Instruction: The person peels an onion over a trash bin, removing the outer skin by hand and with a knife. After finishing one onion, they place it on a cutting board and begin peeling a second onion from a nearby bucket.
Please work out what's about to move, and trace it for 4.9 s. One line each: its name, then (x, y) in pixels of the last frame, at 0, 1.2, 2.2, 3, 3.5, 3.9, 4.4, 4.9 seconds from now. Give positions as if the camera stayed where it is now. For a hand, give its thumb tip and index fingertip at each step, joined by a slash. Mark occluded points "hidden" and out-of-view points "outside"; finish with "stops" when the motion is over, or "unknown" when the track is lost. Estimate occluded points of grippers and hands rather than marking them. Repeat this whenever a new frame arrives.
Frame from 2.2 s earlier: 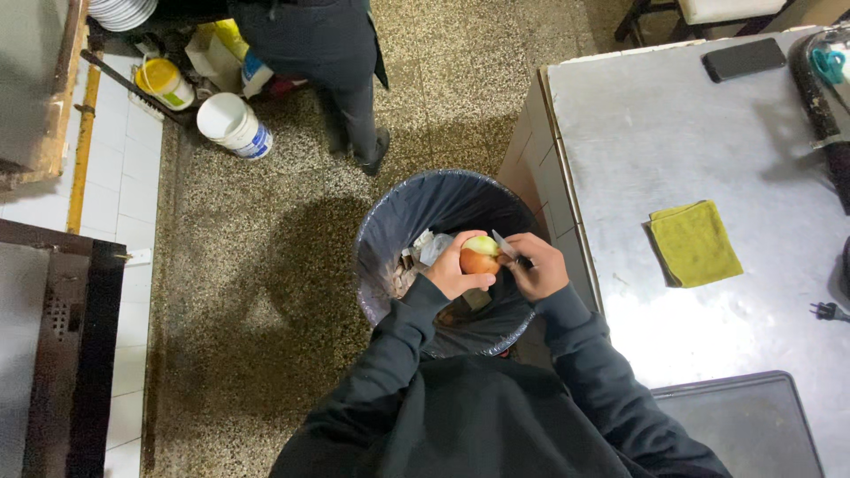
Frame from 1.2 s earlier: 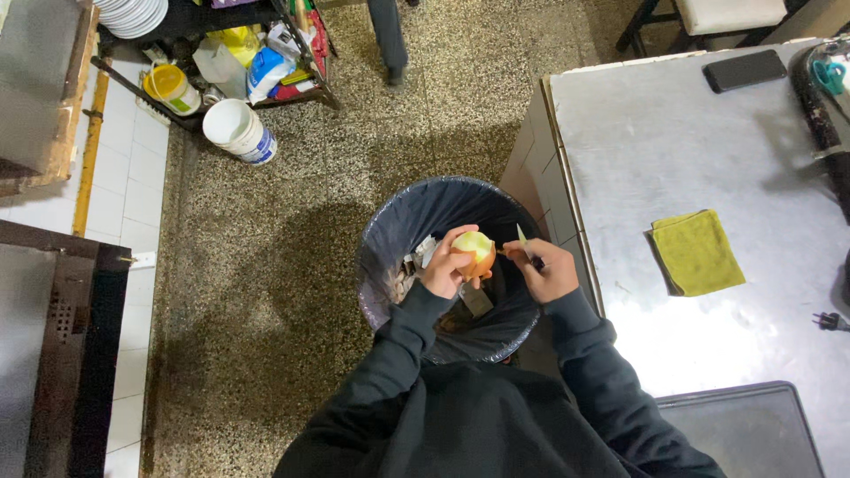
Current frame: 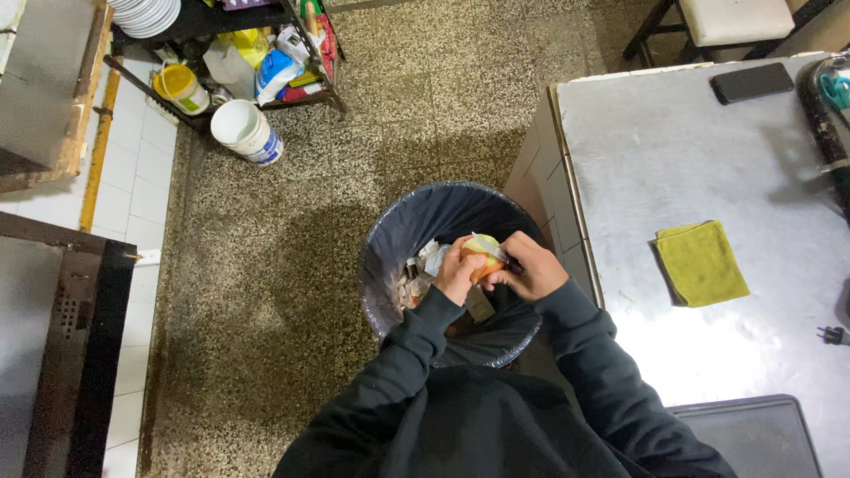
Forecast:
small paring knife: (502, 260) (508, 241) (508, 264) (507, 251) (514, 262) (509, 258) (517, 253) (522, 261)
left hand: (481, 253)/(477, 237) (501, 259)/(478, 224) (504, 257)/(473, 225) (499, 296)/(493, 239) (505, 290)/(496, 241) (509, 291)/(497, 234) (486, 289)/(491, 234) (488, 294)/(492, 233)
right hand: (484, 279)/(499, 257) (487, 260)/(508, 256) (471, 272)/(499, 251) (481, 288)/(502, 251) (484, 283)/(510, 259) (481, 287)/(503, 247) (490, 289)/(507, 247) (489, 287)/(507, 260)

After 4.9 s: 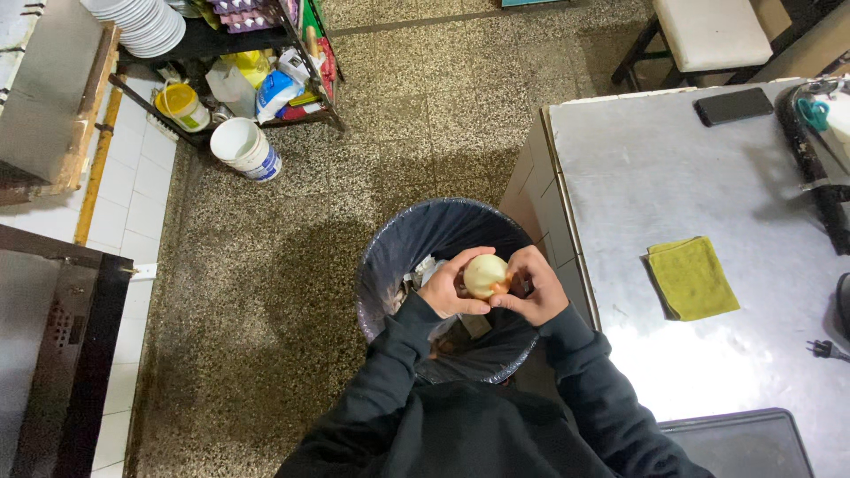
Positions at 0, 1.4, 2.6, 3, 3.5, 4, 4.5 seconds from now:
small paring knife: (521, 276) (532, 281) (537, 285) (510, 273) (516, 269) (519, 281) (520, 264)
left hand: (487, 309)/(491, 249) (489, 297)/(473, 243) (499, 303)/(480, 249) (493, 307)/(486, 259) (494, 318)/(487, 263) (495, 307)/(480, 250) (490, 300)/(487, 251)
right hand: (488, 301)/(506, 275) (513, 298)/(513, 288) (502, 292)/(507, 273) (488, 301)/(503, 277) stops

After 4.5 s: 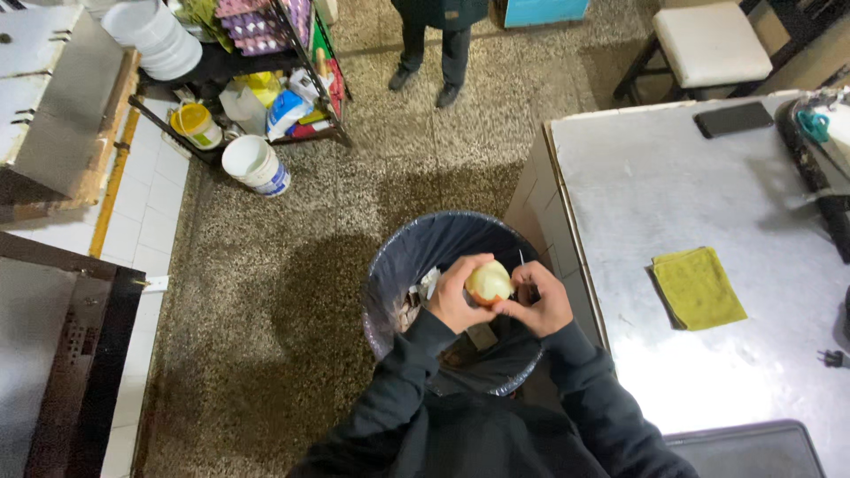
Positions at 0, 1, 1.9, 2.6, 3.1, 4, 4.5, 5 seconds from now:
small paring knife: (523, 274) (513, 271) (508, 281) (528, 293) (535, 296) (523, 284) stops
left hand: (494, 310)/(490, 261) (497, 318)/(493, 268) (497, 317)/(489, 263) (500, 310)/(488, 255) (494, 310)/(481, 258) (507, 331)/(496, 272) (506, 330)/(493, 272) (507, 322)/(494, 274)
right hand: (493, 306)/(515, 283) (486, 316)/(506, 282) (489, 311)/(503, 291) (512, 284)/(509, 284) (502, 300)/(508, 275) (494, 322)/(513, 298) (493, 316)/(506, 294) (497, 310)/(505, 306)

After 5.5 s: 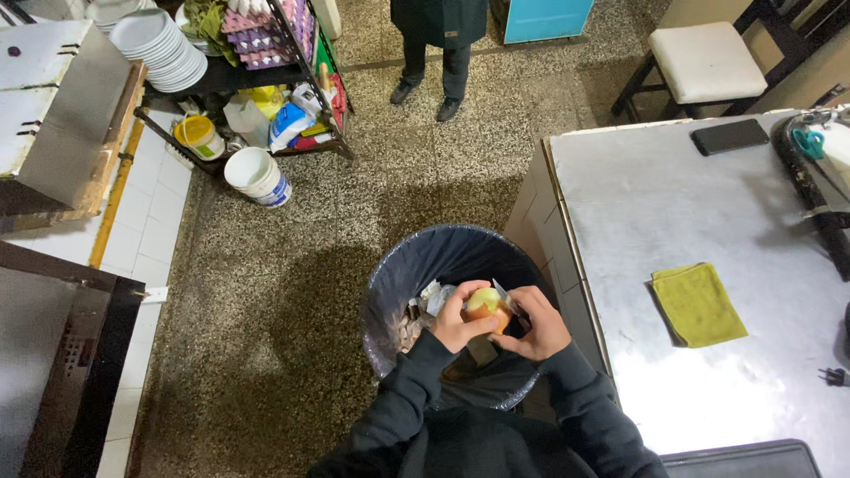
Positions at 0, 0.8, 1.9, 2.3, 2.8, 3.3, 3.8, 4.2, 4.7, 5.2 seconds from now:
yellow onion: (485, 311) (490, 318) (489, 314) (488, 322) (483, 315) (484, 316) (478, 306) (483, 298) (496, 296) (493, 309)
small paring knife: (509, 300) (521, 307) (512, 301) (510, 302) (505, 308) (502, 304) (501, 317) (489, 287) (514, 277) (514, 292)
left hand: (496, 319)/(485, 282) (509, 329)/(497, 294) (497, 318)/(490, 289) (486, 316)/(493, 297) (489, 313)/(483, 292) (499, 316)/(494, 298) (481, 292)/(481, 282) (487, 283)/(485, 276) (489, 286)/(492, 274) (495, 330)/(497, 283)
right hand: (488, 333)/(507, 297) (487, 336)/(512, 320) (484, 331)/(507, 307) (479, 343)/(505, 318) (477, 339)/(495, 300) (477, 334)/(501, 310) (475, 328)/(494, 302) (477, 324)/(496, 288) (487, 318)/(511, 288) (490, 338)/(503, 287)

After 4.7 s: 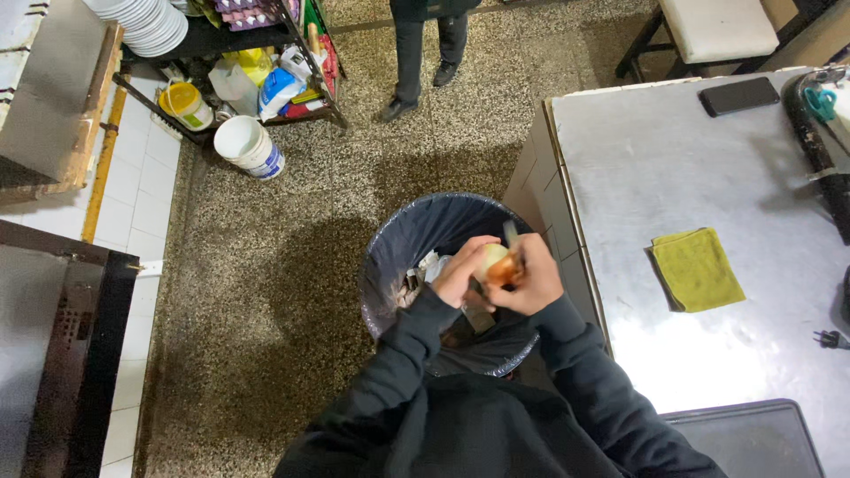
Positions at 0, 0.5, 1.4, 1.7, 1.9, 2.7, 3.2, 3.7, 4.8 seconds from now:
yellow onion: (494, 264) (491, 277) (487, 275) (480, 269) (480, 267) (481, 271) (476, 271) (487, 278) (471, 260)
small paring knife: (513, 244) (512, 260) (520, 272) (517, 256) (517, 256) (513, 262) (513, 262) (509, 254) (517, 266)
left hand: (487, 254)/(490, 242) (493, 298)/(496, 251) (502, 274)/(496, 256) (494, 265)/(486, 252) (493, 262)/(485, 252) (481, 253)/(480, 251) (478, 270)/(473, 248) (502, 269)/(496, 261) (465, 240)/(468, 250)
right hand: (485, 286)/(510, 255) (488, 306)/(501, 255) (480, 299)/(504, 274) (480, 295)/(502, 262) (479, 294)/(504, 263) (481, 303)/(495, 252) (488, 289)/(496, 245) (489, 299)/(501, 266) (501, 287)/(507, 268)

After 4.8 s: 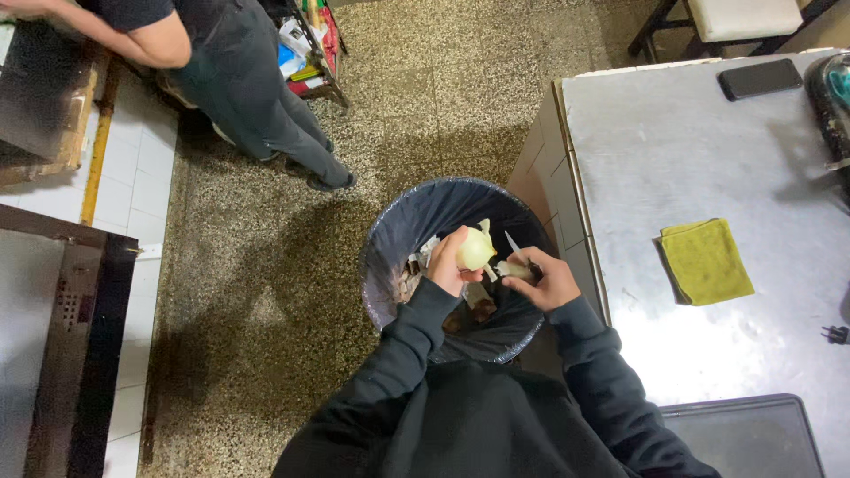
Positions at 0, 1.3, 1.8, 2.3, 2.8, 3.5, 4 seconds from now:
yellow onion: (474, 248) (481, 251) (478, 251) (477, 254) (481, 266) (474, 271) (474, 271)
small paring knife: (521, 255) (511, 259) (520, 269) (523, 236) (542, 228) (506, 244) (517, 230)
left hand: (468, 227)/(471, 238) (474, 231)/(475, 242) (465, 228)/(469, 237) (478, 246)/(480, 229) (497, 287)/(489, 239) (491, 294)/(478, 218) (490, 304)/(475, 231)
right hand: (504, 277)/(511, 257) (485, 274)/(501, 258) (496, 265)/(508, 270) (502, 255)/(506, 244) (524, 245)/(525, 242) (489, 264)/(492, 255) (497, 249)/(498, 248)

